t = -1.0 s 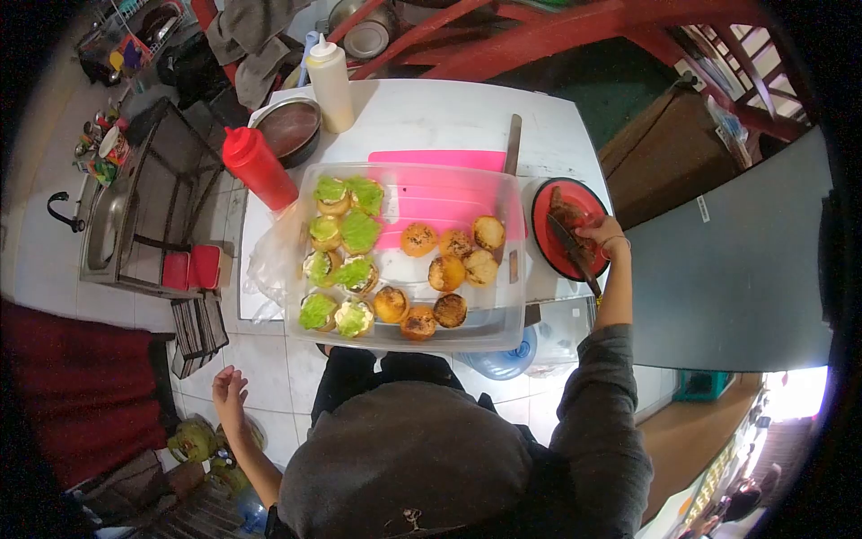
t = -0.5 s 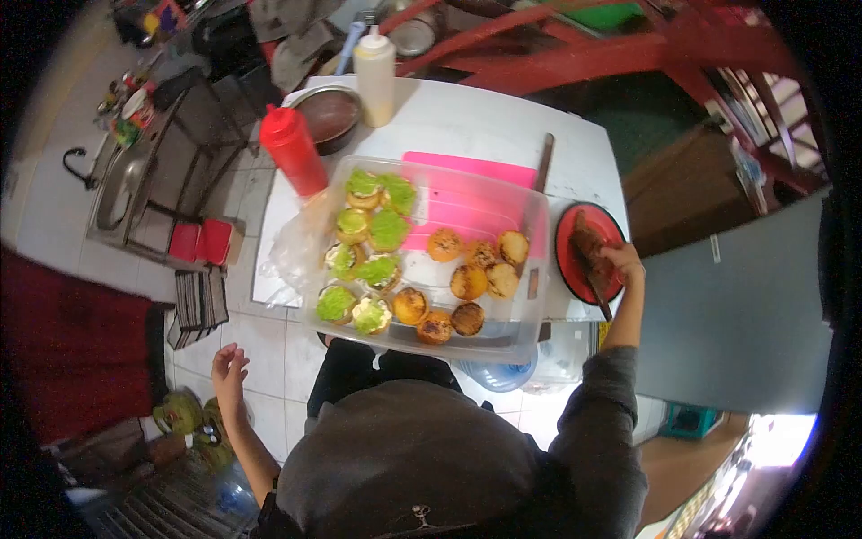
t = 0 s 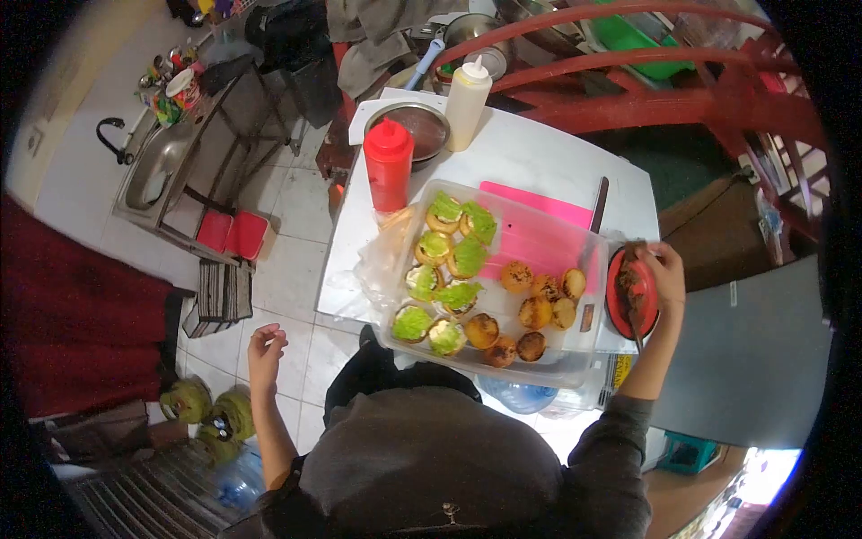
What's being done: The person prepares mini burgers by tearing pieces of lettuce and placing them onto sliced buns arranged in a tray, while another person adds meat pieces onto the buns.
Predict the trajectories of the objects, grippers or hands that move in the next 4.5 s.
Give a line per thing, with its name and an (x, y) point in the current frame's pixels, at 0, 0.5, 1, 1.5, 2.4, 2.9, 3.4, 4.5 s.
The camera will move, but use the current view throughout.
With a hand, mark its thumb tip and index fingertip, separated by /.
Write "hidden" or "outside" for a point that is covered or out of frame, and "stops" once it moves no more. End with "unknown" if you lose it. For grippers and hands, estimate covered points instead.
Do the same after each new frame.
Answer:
small brown meat piece: (640, 251) (452, 208) (456, 202) (449, 203) stops
small brown meat piece: hidden hidden hidden hidden hidden hidden (585, 256) (440, 243)
left hand: (281, 335)/(277, 327) (259, 297)/(258, 291) (251, 293)/(250, 284) (253, 296)/(252, 289) (273, 312)/(269, 309) (275, 328)/(271, 324) (258, 308)/(256, 302) (259, 292)/(260, 285)
right hand: (641, 252)/(644, 253) (458, 208)/(466, 207) (461, 198)/(464, 193) (453, 201)/(460, 200) (648, 303)/(652, 307) (640, 295)/(649, 300) (592, 263)/(597, 249) (647, 303)/(650, 304)

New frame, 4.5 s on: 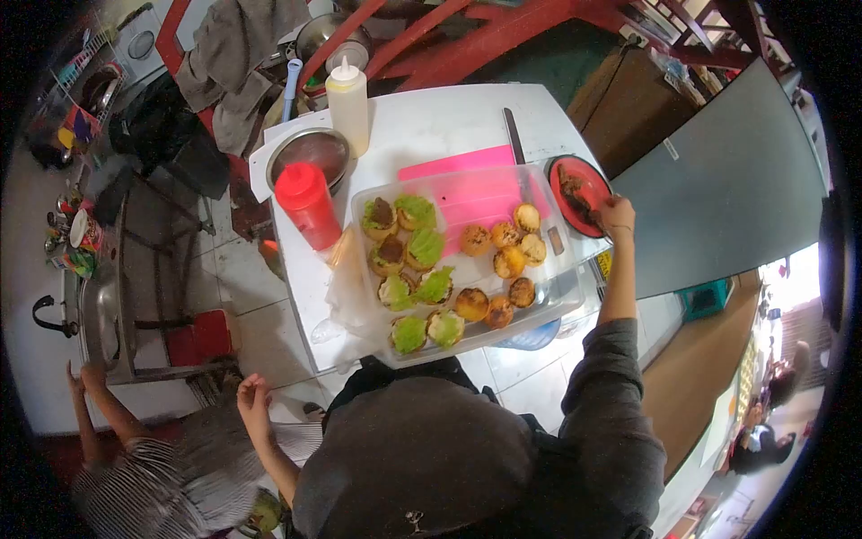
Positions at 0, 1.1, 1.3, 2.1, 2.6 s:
small brown meat piece: hidden (551, 214) (431, 277) (396, 289) (396, 289)
left hand: (259, 385)/(255, 378) (299, 392)/(292, 387) (287, 383)/(282, 376) (262, 365)/(257, 356) (296, 369)/(288, 366)
right hand: (601, 199)/(604, 199) (557, 227)/(557, 205) (441, 287)/(444, 264) (571, 213)/(569, 209) (576, 186)/(578, 171)

